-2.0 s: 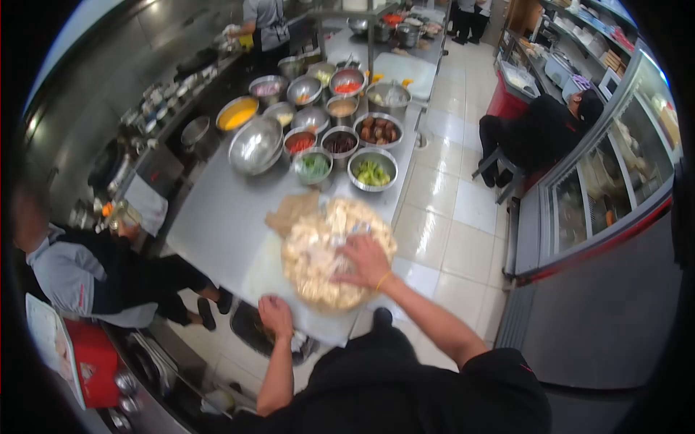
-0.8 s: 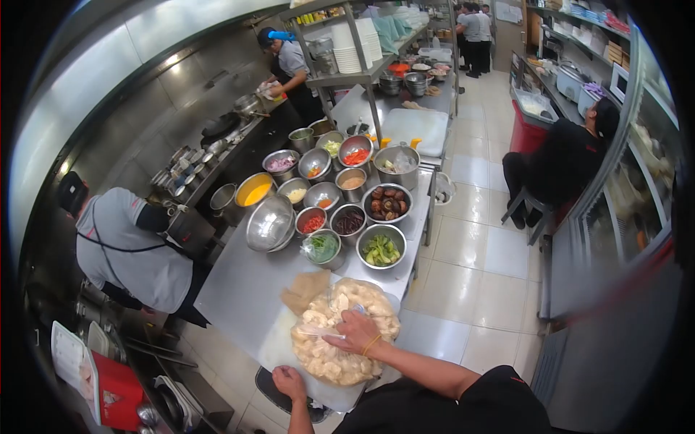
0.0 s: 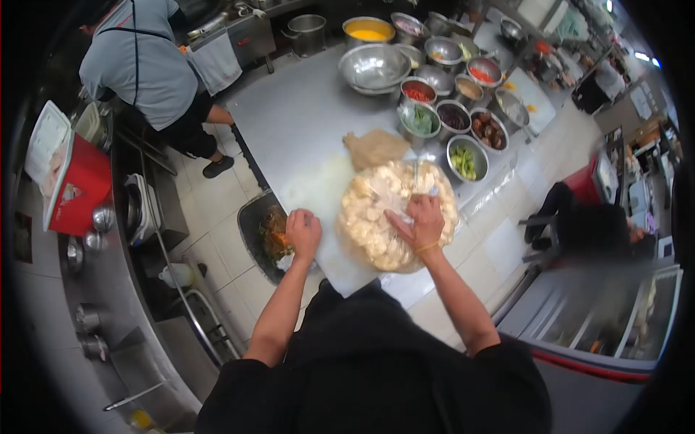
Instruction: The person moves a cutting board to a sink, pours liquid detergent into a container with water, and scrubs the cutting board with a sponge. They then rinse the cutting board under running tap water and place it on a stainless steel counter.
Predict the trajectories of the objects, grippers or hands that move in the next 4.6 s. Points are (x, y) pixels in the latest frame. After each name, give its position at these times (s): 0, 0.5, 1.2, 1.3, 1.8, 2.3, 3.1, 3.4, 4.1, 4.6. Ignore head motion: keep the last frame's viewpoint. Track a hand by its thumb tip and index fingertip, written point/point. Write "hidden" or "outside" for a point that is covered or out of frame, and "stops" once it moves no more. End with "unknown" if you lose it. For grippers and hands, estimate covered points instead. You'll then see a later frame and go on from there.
clear plastic bag of pale food pieces: (395, 215) (374, 219) (386, 219) (388, 218) (382, 230) (388, 240) (472, 223) (445, 202) (336, 253) hidden
white cutting board: (329, 212) (329, 212) (336, 205) (334, 207) (342, 187) (344, 206) (270, 199) (209, 306) (203, 407) outside
left hand: (310, 218)/(308, 216) (351, 185)/(335, 158) (350, 149)/(330, 140) (349, 169)/(327, 158) (346, 157)/(322, 157) (339, 173)/(327, 163) (231, 280)/(213, 254) (198, 352)/(184, 342) (201, 431)/(199, 433) outside
right hand: (392, 213)/(409, 212) (391, 207)/(408, 216) (388, 206)/(411, 216) (389, 207)/(411, 217) (394, 199)/(415, 214) (417, 208)/(438, 225) (491, 190)/(510, 214) (464, 159)/(486, 182) (321, 175)/(338, 164) (157, 316)/(152, 308)

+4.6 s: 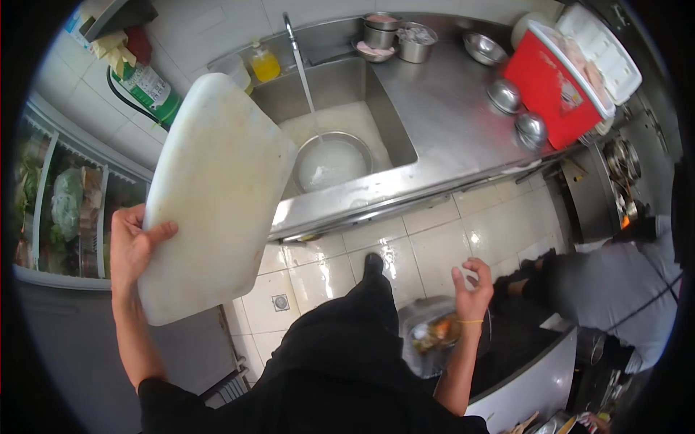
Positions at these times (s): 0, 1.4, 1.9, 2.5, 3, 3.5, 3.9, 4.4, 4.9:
white cutting board: (215, 197) (323, 114) (318, 128) (331, 156) (318, 150) (331, 143) stops
wide steel basin: (333, 164) (346, 164) (365, 154) hidden hidden hidden hidden hidden hidden
left hand: (172, 226)/(170, 223) (295, 112)/(297, 111) (295, 105)/(295, 105) (302, 142)/(295, 137) (319, 146)/(315, 146) (257, 123)/(259, 123) (326, 161)/(324, 150) (344, 183)/(335, 186) (375, 189)/(374, 164)
right hand: (456, 269)/(467, 264) (376, 153)/(372, 166) (364, 146)/(350, 153) (346, 167)/(369, 179) (290, 68)/(291, 55) (303, 56)/(303, 61) (328, 145)/(334, 146) (405, 187)/(407, 189) (452, 302)/(451, 305)

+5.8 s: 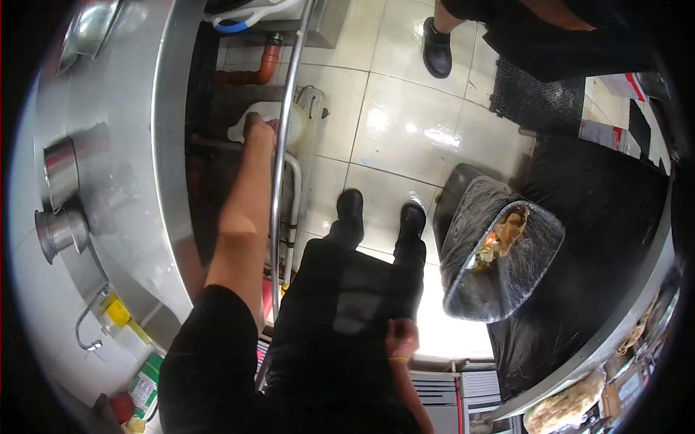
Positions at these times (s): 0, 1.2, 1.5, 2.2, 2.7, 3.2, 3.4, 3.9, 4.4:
large plastic jug of yellow detergent: (271, 126) outside outside (149, 396) (157, 391) stops
left hand: (255, 106)/(264, 113) outside outside (112, 383)/(116, 382) (128, 370)/(128, 367) (131, 361)/(128, 358) (131, 360)/(129, 356) (129, 364)/(129, 363) (126, 370)/(126, 368)
right hand: (393, 320)/(397, 322) (447, 291)/(452, 287) (451, 260)/(456, 257) (376, 304)/(378, 301) (422, 282)/(422, 285) (367, 332)/(372, 327) (368, 334)/(372, 329) (364, 329)/(366, 328) (355, 336)/(361, 333)

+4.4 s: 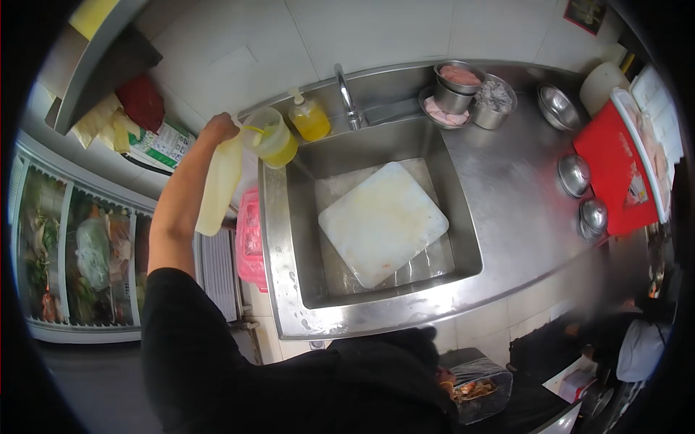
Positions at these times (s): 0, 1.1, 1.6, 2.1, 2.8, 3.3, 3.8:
large plastic jug of yellow detergent: (221, 182) (518, 339) (514, 252) (485, 253) hidden hidden hidden
left hand: (235, 127)/(227, 125) (511, 349)/(515, 338) (522, 247)/(514, 232) (484, 252)/(477, 247) (449, 352)/(447, 355) (273, 175)/(278, 180) (260, 143)/(267, 154)
right hand: (438, 363)/(438, 365) (440, 387)/(441, 391) (437, 387)/(446, 392) (437, 387)/(448, 392) (459, 355)/(456, 354) (370, 180)/(383, 149) (339, 156)/(336, 120)

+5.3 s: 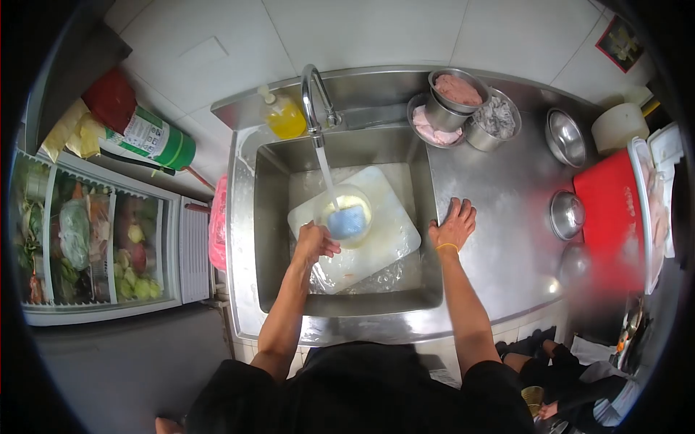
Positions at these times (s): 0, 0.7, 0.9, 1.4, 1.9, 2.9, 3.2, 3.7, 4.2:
clear plastic pitcher: (344, 216) (338, 220) (336, 219) (335, 219) (335, 212) (329, 208) (282, 180) (239, 136) (241, 139)
blue sponge: (345, 221) (340, 226) (338, 226) (337, 226) (334, 220) (329, 214) (280, 186) hidden hidden
left hand: (325, 230)/(328, 223) (319, 236)/(322, 231) (316, 236)/(320, 231) (315, 236)/(319, 231) (314, 228)/(320, 223) (311, 227)/(317, 217) (262, 199)/(269, 193) (223, 149)/(227, 148) (245, 148)/(250, 130)
right hand: (437, 221)/(456, 198) (436, 221)/(457, 198) (437, 221)/(457, 198) (436, 220)/(457, 198) (364, 155)/(367, 140) (318, 114)/(315, 121) (355, 119)/(350, 120) (428, 203)/(445, 180) (428, 206)/(445, 179)

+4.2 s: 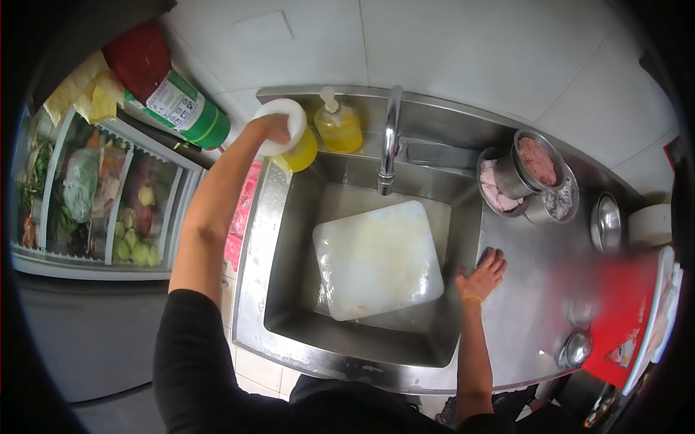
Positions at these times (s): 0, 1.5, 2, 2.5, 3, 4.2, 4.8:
white cutting board: (377, 260) (368, 254) (369, 252) (367, 252) (368, 249) (360, 250) (355, 254)
blue sponge: hidden (393, 257) (408, 219) (412, 212) (358, 270) (385, 290) (403, 295)
left hand: (289, 151)/(298, 131) (394, 263)/(394, 254) (412, 225)/(417, 217) (418, 228)/(422, 221) (361, 273)/(366, 266) (381, 296)/(386, 290) (406, 301)/(406, 299)
right hand: (466, 268)/(492, 246) (412, 261)/(433, 265) (414, 258)/(432, 264) (413, 260)/(430, 267) (418, 259)/(428, 268) (408, 264)/(410, 272) (399, 270)/(404, 279)

